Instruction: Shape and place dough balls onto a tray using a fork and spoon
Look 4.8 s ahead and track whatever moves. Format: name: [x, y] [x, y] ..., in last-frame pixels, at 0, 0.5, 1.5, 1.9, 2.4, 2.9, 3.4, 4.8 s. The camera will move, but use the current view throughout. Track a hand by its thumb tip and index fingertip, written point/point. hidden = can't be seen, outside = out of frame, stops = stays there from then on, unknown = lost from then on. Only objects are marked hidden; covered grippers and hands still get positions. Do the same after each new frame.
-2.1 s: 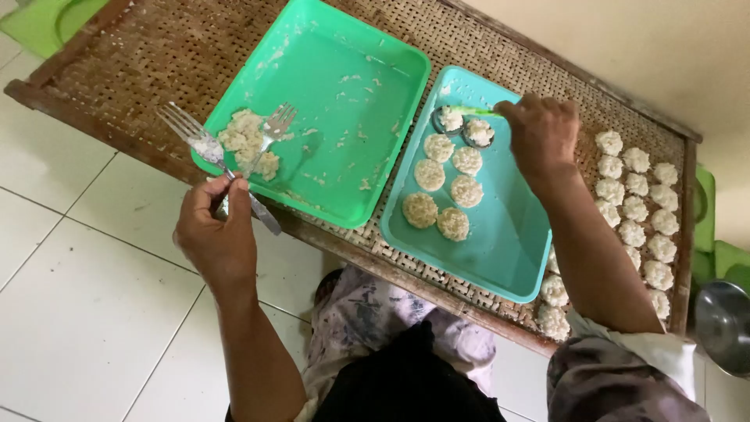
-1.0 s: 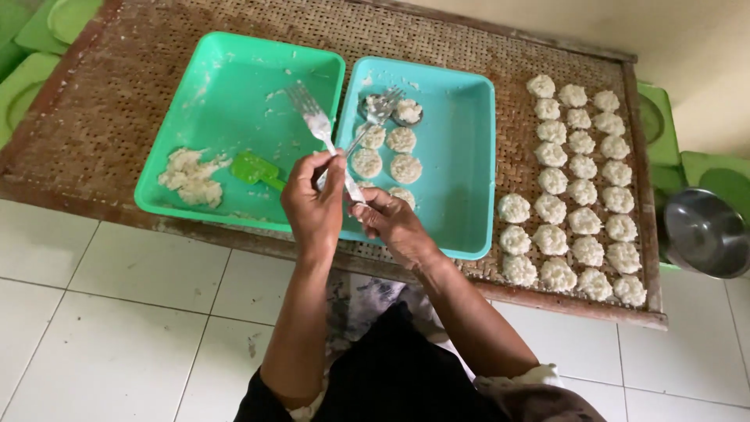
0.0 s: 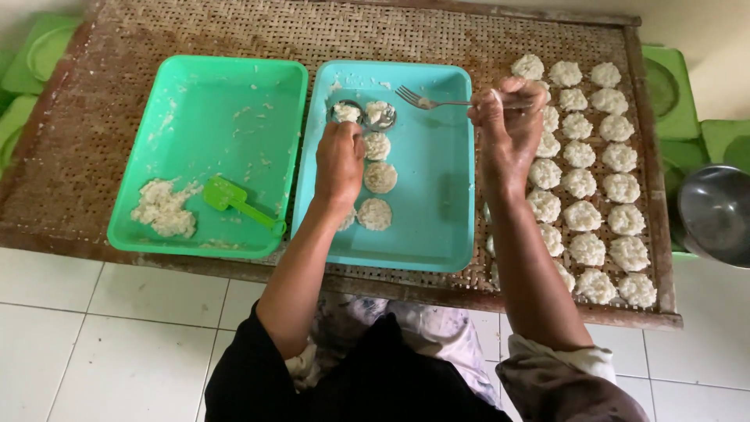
metal fork: [459, 103] [423, 102] [398, 112] [400, 101] [392, 100] [390, 97] [400, 105] [395, 110]
metal fork: [363, 127] [356, 132] [332, 134] [329, 137] [337, 136] stops
left hand: [361, 140]/[359, 137] [345, 145]/[349, 142] [330, 152]/[331, 149] [322, 147]/[323, 140] [332, 150]/[335, 149] [331, 149]/[335, 150] [334, 149]/[334, 148] [338, 152]/[339, 152]
right hand: [496, 90]/[508, 88] [429, 95]/[428, 92] [410, 104]/[405, 104] [417, 75]/[419, 79] [406, 76]/[404, 80] [405, 82]/[402, 85] [414, 98]/[405, 99] [412, 94]/[404, 99]

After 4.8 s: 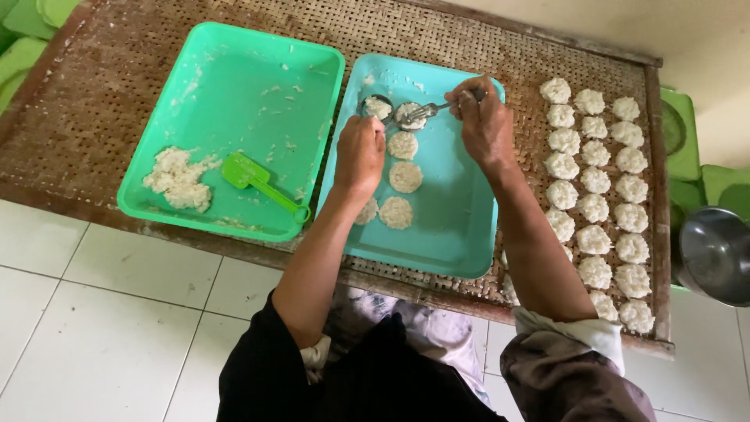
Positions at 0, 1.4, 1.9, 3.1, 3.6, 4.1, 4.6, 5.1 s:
metal fork: [444, 105] [454, 102] [453, 105] [416, 80] [408, 88] [407, 85] [404, 94] [408, 92]
metal fork: [380, 125] [367, 127] [357, 126] [344, 123] [331, 115] [329, 118] [327, 119] [342, 126]
left hand: [378, 139]/[380, 139] [358, 137]/[362, 134] [347, 133]/[351, 131] [335, 136]/[337, 133] [322, 126]/[327, 125] [321, 129]/[323, 127] [319, 130]/[321, 127] [333, 137]/[337, 134]
right hand: [464, 92]/[456, 96] [480, 88]/[471, 91] [481, 89]/[474, 90] [440, 53]/[440, 61] [428, 64]/[431, 67] [425, 60]/[427, 66] [423, 65]/[422, 70] [431, 64]/[427, 69]

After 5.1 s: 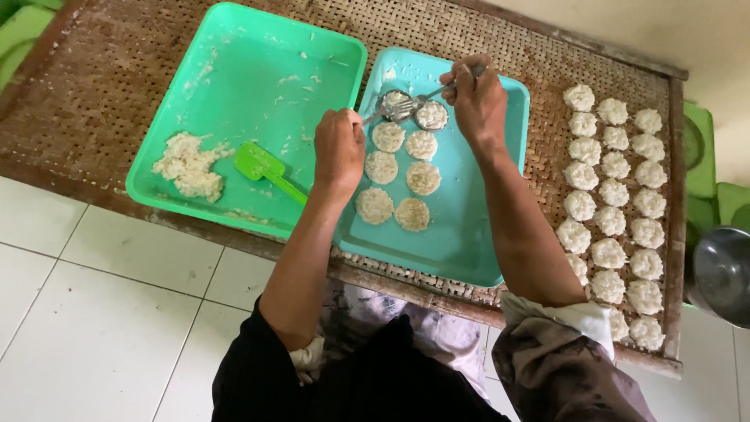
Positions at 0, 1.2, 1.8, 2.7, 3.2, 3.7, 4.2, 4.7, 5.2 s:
metal fork: [436, 93] [443, 83] [435, 92] [446, 81] [283, 112] [226, 140] [308, 85] [447, 93] [451, 81]
metal fork: [364, 122] [356, 120] [353, 115] [363, 120] [159, 167] [111, 190] [143, 145] [360, 119] [375, 116]
small bit of white dough: hidden hidden hidden hidden hidden [152, 180] [227, 99] [399, 106] [403, 102]
left hand: [354, 132]/[359, 130] [346, 133]/[351, 130] [344, 125]/[346, 121] [354, 129]/[357, 128] [156, 190]/[152, 176] [113, 210]/[108, 202] [138, 180]/[132, 166] [349, 128]/[352, 125] [365, 124]/[369, 123]
right hand: [463, 67]/[458, 71] [469, 66]/[465, 68] [458, 70]/[453, 74] [477, 60]/[470, 64] [295, 85]/[297, 88] [239, 113]/[241, 115] [358, 55]/[346, 62] [476, 70]/[467, 75] [481, 64]/[475, 69]

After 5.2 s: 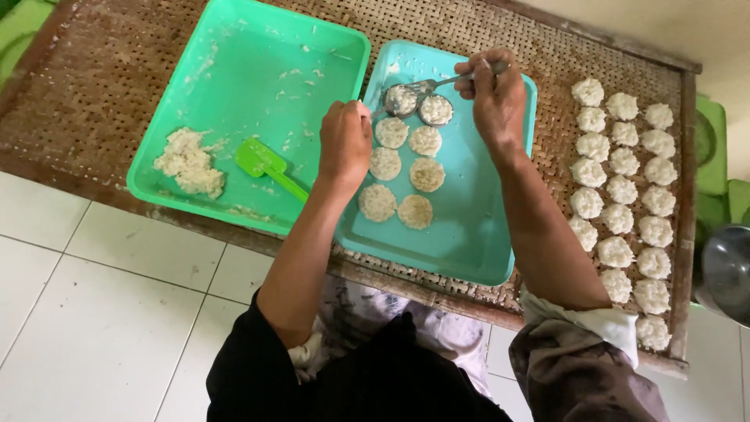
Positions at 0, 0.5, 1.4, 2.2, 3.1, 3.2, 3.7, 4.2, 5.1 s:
metal fork: [451, 80] [443, 89] [446, 84] [367, 121] [227, 166] [229, 176] [235, 178] stops
metal fork: [374, 114] [362, 112] [369, 118] [377, 121] [234, 133] [238, 143] [250, 154] stops
metal ring mold: [401, 101] [401, 101] [401, 101] [401, 101] [401, 101] [401, 101] [392, 105] [389, 101] [409, 85]
left hand: [363, 123]/[367, 121] [353, 121]/[355, 118] [359, 128]/[363, 130] [363, 135]/[366, 127] [219, 173]/[222, 157] [224, 183]/[224, 170] [234, 184]/[234, 174] [229, 185]/[231, 177] [232, 194]/[229, 186]
right hand: [482, 62]/[475, 67] [476, 67]/[470, 72] [480, 63]/[473, 68] [388, 137]/[375, 139] [397, 111]/[390, 79] [395, 106]/[396, 74] [377, 120]/[393, 88] [374, 117]/[387, 81] [408, 87]/[408, 63]

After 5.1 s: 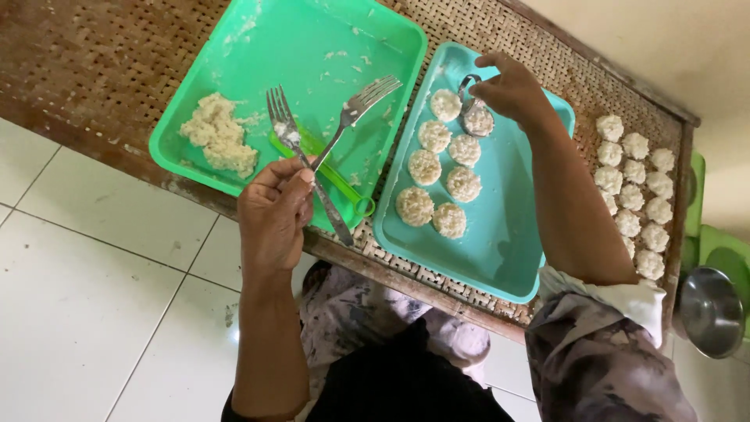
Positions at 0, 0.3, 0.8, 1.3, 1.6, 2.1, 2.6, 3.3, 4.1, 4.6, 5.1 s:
metal fork: [307, 164] [312, 170] [339, 186] [341, 185] [316, 184] [210, 181] [221, 186] [233, 183] [237, 185] [121, 175] [113, 166]
metal fork: [332, 142] [339, 147] [366, 170] [367, 166] [340, 165] [223, 148] [237, 157] [252, 154] [254, 154] [127, 143] [131, 142]
green plastic scoop: [323, 170] [323, 170] [323, 170] [323, 170] [323, 170] [323, 170] [323, 170] [323, 170] [323, 170] [323, 170] [304, 132]
metal ring mold: [470, 89] [513, 73] [489, 228] [484, 232] stops
metal ring mold: [477, 121] [477, 121] [477, 121] [477, 121] [477, 121] [474, 111] [468, 113] [501, 113] [491, 182] [488, 184] [485, 186]
left hand: [305, 177]/[300, 167] [314, 184]/[308, 174] [344, 197]/[339, 182] [343, 194]/[340, 180] [317, 198]/[310, 186] [209, 190]/[205, 180] [221, 194]/[216, 182] [234, 192]/[228, 181] [237, 196]/[227, 189] [123, 183]/[116, 176] [124, 173]/[115, 168]
right hand: [476, 92]/[477, 67] [509, 92]/[512, 64] [486, 242]/[487, 244] [510, 201]/[502, 196] [476, 122]/[489, 90] [464, 130]/[473, 82] [460, 128]/[468, 79] [507, 108]/[504, 79] [497, 195]/[489, 158] [462, 175]/[458, 157] [329, 147]/[312, 130]

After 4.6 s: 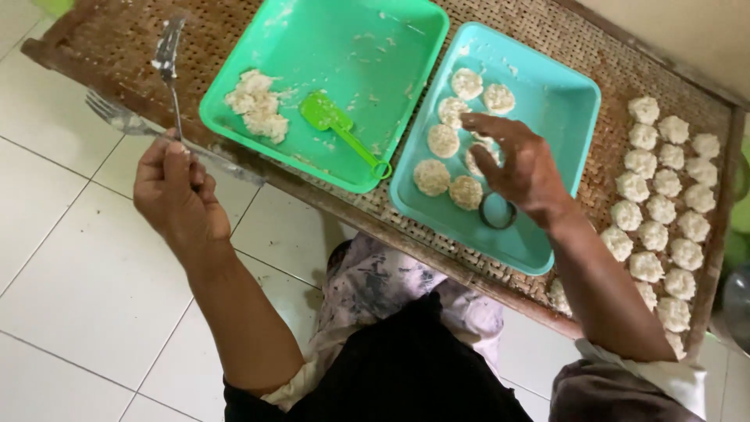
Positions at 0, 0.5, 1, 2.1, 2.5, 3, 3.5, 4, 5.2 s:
metal fork: [171, 138] [166, 135] [184, 132] [216, 142] [406, 190] [458, 210] [458, 206] [453, 202] [446, 200]
metal fork: [177, 111] [181, 115] [196, 115] [241, 115] [429, 193] [473, 209] [472, 205] [463, 204] [455, 202]
green plastic scoop: [342, 131] [329, 114] [303, 119] [400, 112] [545, 212] [545, 216] [552, 222] [559, 227] [573, 207]
scoopful of white dough: hidden [242, 130] [242, 130] [346, 97] [505, 189] [508, 205] [519, 208] [518, 205] [513, 209]
left hand: [172, 145]/[168, 140] [174, 142]/[167, 137] [192, 138]/[185, 134] [226, 153]/[218, 143] [404, 210]/[403, 198] [455, 218]/[453, 210] [454, 211]/[452, 204] [449, 209]/[449, 201] [440, 210]/[437, 200]
right hand: [472, 148]/[468, 130] [350, 128]/[335, 113] [320, 118]/[308, 113] [423, 108]/[403, 109] [562, 222]/[548, 207] [567, 229]/[548, 212] [579, 236]/[560, 225] [583, 234]/[569, 229] [590, 218]/[583, 207]

